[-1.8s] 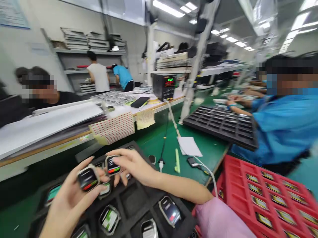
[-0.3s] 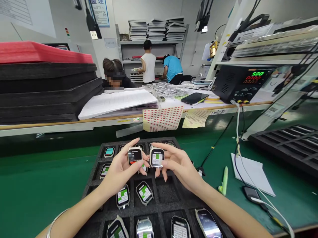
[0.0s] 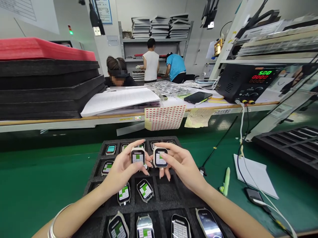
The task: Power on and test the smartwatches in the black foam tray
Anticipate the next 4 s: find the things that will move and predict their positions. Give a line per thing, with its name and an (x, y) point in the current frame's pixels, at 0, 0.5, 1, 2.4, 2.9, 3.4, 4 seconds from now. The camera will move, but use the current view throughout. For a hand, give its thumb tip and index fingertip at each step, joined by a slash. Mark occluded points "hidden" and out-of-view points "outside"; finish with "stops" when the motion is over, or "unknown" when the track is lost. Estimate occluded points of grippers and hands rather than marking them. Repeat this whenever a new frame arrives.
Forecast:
silver smartwatch: (138, 157) (136, 155) (160, 173) hidden (166, 189) stops
silver smartwatch: (160, 157) (160, 158) (188, 184) (192, 192) stops
silver smartwatch: (124, 193) (124, 193) (124, 193) (121, 195) hidden hidden (141, 155)
silver smartwatch: (145, 190) (145, 190) hidden (138, 185) (148, 166) (159, 150) (158, 151)
left hand: (145, 160)/(145, 140) (145, 164)/(143, 137) (169, 186)/(164, 153) (119, 198)/(134, 187) unknown
right hand: (161, 154)/(155, 145) (160, 167)/(155, 144) (190, 195)/(182, 172) (143, 203)/(132, 180) (156, 199)/(145, 159) (158, 164)/(155, 142) (156, 146)/(152, 142)

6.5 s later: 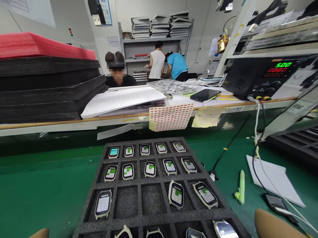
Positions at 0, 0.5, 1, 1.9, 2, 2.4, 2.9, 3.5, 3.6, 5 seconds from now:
silver smartwatch: hidden hidden (108, 167) (143, 165) (144, 165) (141, 164) (141, 165) (140, 164) (140, 164) (126, 201)
silver smartwatch: hidden (193, 165) (168, 159) (172, 163) (172, 164) (167, 163) (171, 166) (166, 165) (166, 166) (153, 202)
silver smartwatch: (103, 204) (103, 204) hidden hidden hidden hidden hidden hidden hidden (95, 211)
silver smartwatch: (124, 233) (124, 233) (124, 233) (124, 233) (124, 233) (124, 233) (124, 233) (124, 233) (124, 233) outside

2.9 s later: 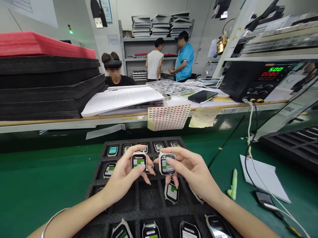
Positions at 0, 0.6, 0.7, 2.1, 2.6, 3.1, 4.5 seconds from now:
silver smartwatch: (139, 162) (138, 161) (138, 161) (125, 198) stops
silver smartwatch: (167, 163) (163, 162) (163, 163) (151, 197) stops
silver smartwatch: hidden hidden hidden (103, 197) (115, 172) (127, 145) (141, 161)
silver smartwatch: (122, 231) (122, 231) (122, 231) outside (138, 212) (172, 158) (163, 164)
left hand: (147, 162)/(148, 147) (147, 168)/(143, 141) (147, 167)/(144, 141) (93, 203)/(102, 197) unknown
right hand: (167, 158)/(161, 150) (163, 171)/(157, 147) (163, 174)/(157, 147) outside/(115, 235) unknown

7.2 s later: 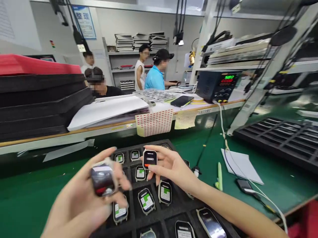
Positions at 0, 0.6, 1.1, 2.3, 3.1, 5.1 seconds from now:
silver smartwatch: (103, 178) (132, 172) (132, 172) (129, 171) (97, 197) hidden
silver smartwatch: (150, 159) (155, 164) (153, 168) (151, 172) outside hidden
silver smartwatch: (148, 235) (148, 235) (148, 235) (148, 235) (148, 235) (132, 163)
silver smartwatch: (184, 231) (184, 231) (184, 231) (184, 231) hidden (171, 171)
left hand: (118, 187)/(115, 149) (138, 177)/(136, 151) (133, 170)/(133, 150) (134, 179)/(130, 150) (95, 214)/(96, 179) (147, 164)/(146, 156)
right hand: (150, 167)/(145, 146) (148, 164)/(144, 154) (148, 174)/(141, 156) (147, 184)/(140, 161) outside (183, 202)/(160, 155)

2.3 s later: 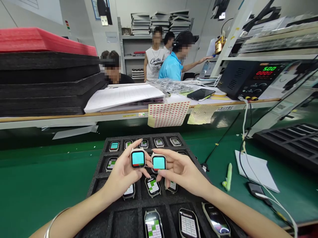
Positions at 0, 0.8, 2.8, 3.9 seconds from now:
silver smartwatch: (138, 158) (107, 176) hidden hidden
silver smartwatch: (158, 162) (128, 222) hidden (128, 216)
silver smartwatch: (154, 224) (154, 224) (145, 151) (148, 154)
silver smartwatch: (189, 223) hidden (187, 164) (174, 150)
left hand: (147, 166)/(144, 139) (109, 189)/(110, 160) (161, 153)/(159, 147) (156, 156)/(157, 142)
right hand: (159, 173)/(152, 150) outside/(118, 213) (200, 196)/(175, 147) (175, 143)/(170, 142)

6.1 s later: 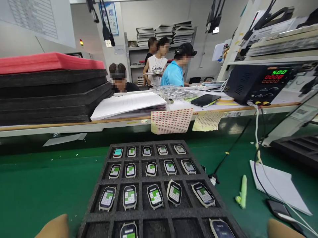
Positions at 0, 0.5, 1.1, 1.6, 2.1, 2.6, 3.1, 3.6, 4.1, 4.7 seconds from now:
silver smartwatch: hidden hidden (140, 144) (150, 155) (147, 155) (147, 157) (146, 155) (148, 161) (158, 202) outside
silver smartwatch: hidden hidden (173, 164) (176, 164) (172, 162) (174, 166) (170, 166) (179, 179) outside outside
silver smartwatch: (222, 229) (222, 229) (222, 229) (222, 229) (222, 229) (222, 229) (222, 229) (222, 229) (222, 229) outside

